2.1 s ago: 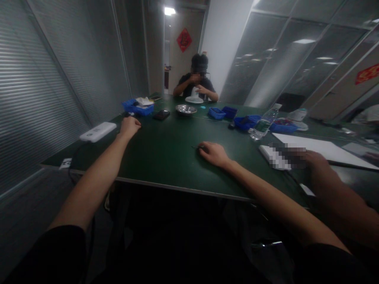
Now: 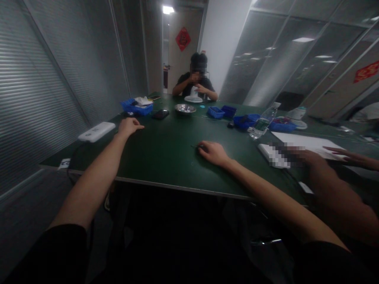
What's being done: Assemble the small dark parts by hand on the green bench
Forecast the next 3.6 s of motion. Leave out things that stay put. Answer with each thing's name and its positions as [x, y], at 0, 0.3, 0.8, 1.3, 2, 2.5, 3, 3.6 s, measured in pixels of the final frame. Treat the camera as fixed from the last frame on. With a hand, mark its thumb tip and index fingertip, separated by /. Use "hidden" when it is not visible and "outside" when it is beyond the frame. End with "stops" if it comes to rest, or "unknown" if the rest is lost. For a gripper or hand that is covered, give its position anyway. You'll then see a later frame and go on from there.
small black rounded plastic part: hidden hidden hidden [160, 131] [179, 144] [181, 146] [183, 146] [185, 147]
left hand: [144, 128]/[139, 127] [144, 128]/[140, 128] [140, 128]/[140, 126] [160, 133]/[162, 129] [178, 146]/[178, 143] [180, 147]/[181, 146] [181, 148]/[182, 146] [183, 150]/[185, 149]

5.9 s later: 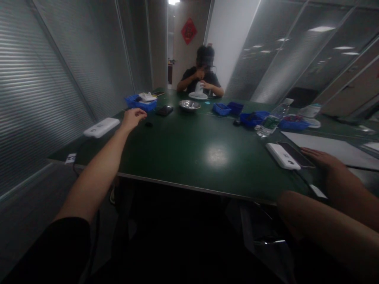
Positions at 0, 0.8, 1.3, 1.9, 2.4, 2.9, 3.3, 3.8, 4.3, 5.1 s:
small black rounded plastic part: [149, 125] [150, 124] [150, 125] [161, 129] [187, 144] [189, 145] [191, 146] [193, 146] stops
small dark part with thin metal tip: hidden hidden hidden hidden [209, 146] [204, 146] [202, 147] [200, 147] [205, 150] [202, 149]
left hand: [147, 117]/[146, 115] [151, 124]/[151, 123] [149, 125]/[150, 123] [162, 131]/[162, 128] [186, 145]/[189, 142] [188, 147]/[190, 145] [189, 148]/[192, 146] [191, 151]/[197, 145] stops

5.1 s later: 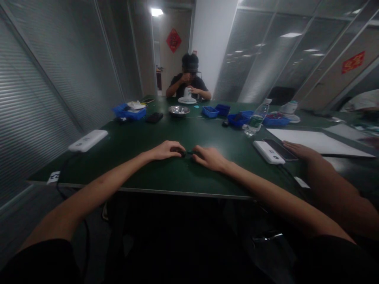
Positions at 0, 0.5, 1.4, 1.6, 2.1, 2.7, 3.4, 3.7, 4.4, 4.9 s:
small black rounded plastic part: [183, 154] [182, 153] [149, 132] [139, 131] stops
small dark part with thin metal tip: [192, 154] [197, 150] stops
left hand: [182, 157]/[186, 152] [181, 156]/[186, 147] [149, 135]/[149, 133] [141, 134]/[140, 131] [164, 140]/[165, 140] [138, 127]/[138, 126] [139, 130]/[140, 130] [138, 131]/[139, 130] stops
right hand: [195, 157]/[194, 154] [198, 151]/[201, 151] stops

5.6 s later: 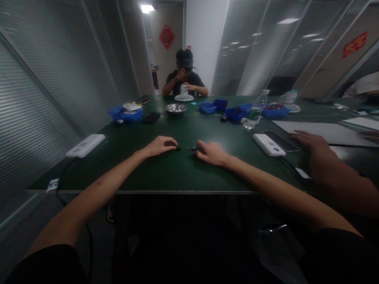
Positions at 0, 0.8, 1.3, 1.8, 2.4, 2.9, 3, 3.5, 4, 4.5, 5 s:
small black rounded plastic part: [177, 148] [184, 152] [183, 152] [178, 147] [136, 134] [136, 134] [136, 134] [136, 134] [136, 134] [137, 133] [141, 133]
left hand: [175, 148]/[177, 146] [182, 153]/[187, 152] [182, 154]/[185, 149] [176, 148]/[180, 145] [131, 133]/[133, 131] [128, 135]/[128, 135] [129, 134]/[129, 133] [137, 134]/[136, 133] [137, 133]/[136, 132] [138, 133]/[138, 133] [142, 134]/[144, 132]

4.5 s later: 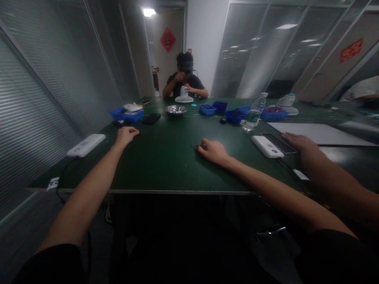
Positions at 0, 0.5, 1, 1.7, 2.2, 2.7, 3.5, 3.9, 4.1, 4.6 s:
small black rounded plastic part: [137, 133] [141, 133] [177, 149] [181, 151] [184, 152] [183, 152] [153, 136] [131, 133] stops
small dark part with thin metal tip: [198, 148] [198, 147] [194, 151] [194, 152] [192, 152] [196, 150] stops
left hand: [139, 134]/[139, 133] [143, 134]/[145, 133] [176, 148]/[180, 147] [180, 151]/[184, 151] [182, 153]/[187, 151] [182, 154]/[186, 149] [152, 138]/[155, 136] [131, 135]/[133, 131] stops
right hand: [198, 148]/[202, 147] [199, 148]/[202, 147] [195, 154]/[197, 150] [195, 156]/[195, 151] [194, 156]/[194, 151] [196, 150]/[199, 148] stops

